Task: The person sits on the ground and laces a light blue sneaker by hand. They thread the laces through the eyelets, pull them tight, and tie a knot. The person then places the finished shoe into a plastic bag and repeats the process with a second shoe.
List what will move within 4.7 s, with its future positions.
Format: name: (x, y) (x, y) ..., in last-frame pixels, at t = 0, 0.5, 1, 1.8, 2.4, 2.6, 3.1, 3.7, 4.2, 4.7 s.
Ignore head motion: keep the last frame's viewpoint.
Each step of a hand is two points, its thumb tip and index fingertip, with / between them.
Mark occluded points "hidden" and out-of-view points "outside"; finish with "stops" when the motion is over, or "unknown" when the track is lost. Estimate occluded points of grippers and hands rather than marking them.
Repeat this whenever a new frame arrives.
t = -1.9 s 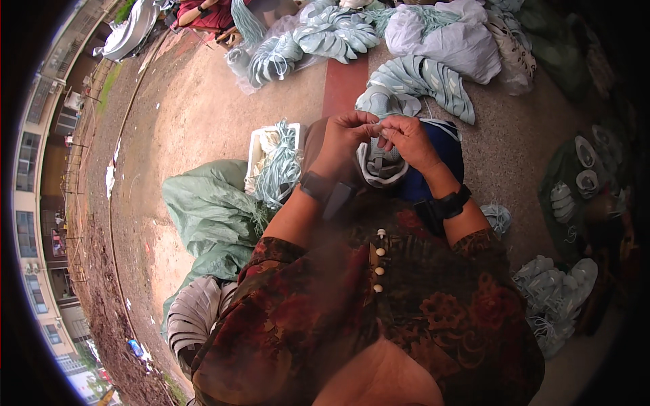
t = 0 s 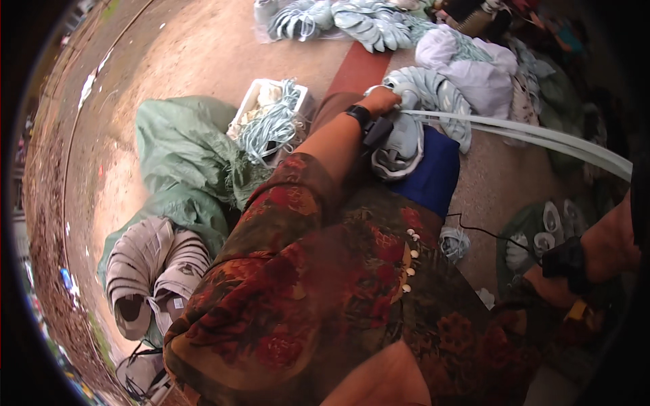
light blue shoelace: (503, 126) (523, 133) (504, 157) (401, 155) (413, 168) (432, 129) (392, 123) (404, 118) (403, 119) (397, 117)
left hand: (395, 107)/(396, 107) (394, 102)/(394, 102) (419, 163)/(420, 156) (435, 195)/(421, 185) (447, 187)/(432, 182) (416, 142)/(404, 151) (258, 142)/(257, 155) (375, 113)/(374, 111) (254, 108)/(251, 110) (191, 157)/(189, 158)

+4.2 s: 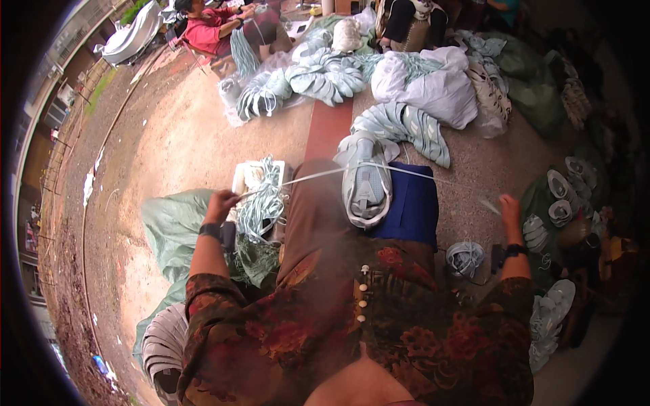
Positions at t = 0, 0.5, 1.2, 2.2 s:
left hand: (238, 197)/(237, 199) (199, 250)/(198, 251) (341, 177)/(339, 181) (366, 168)/(363, 168)
right hand: (501, 199)/(501, 199) (523, 253)/(524, 255) (380, 159)/(385, 162) (379, 170)/(379, 171)

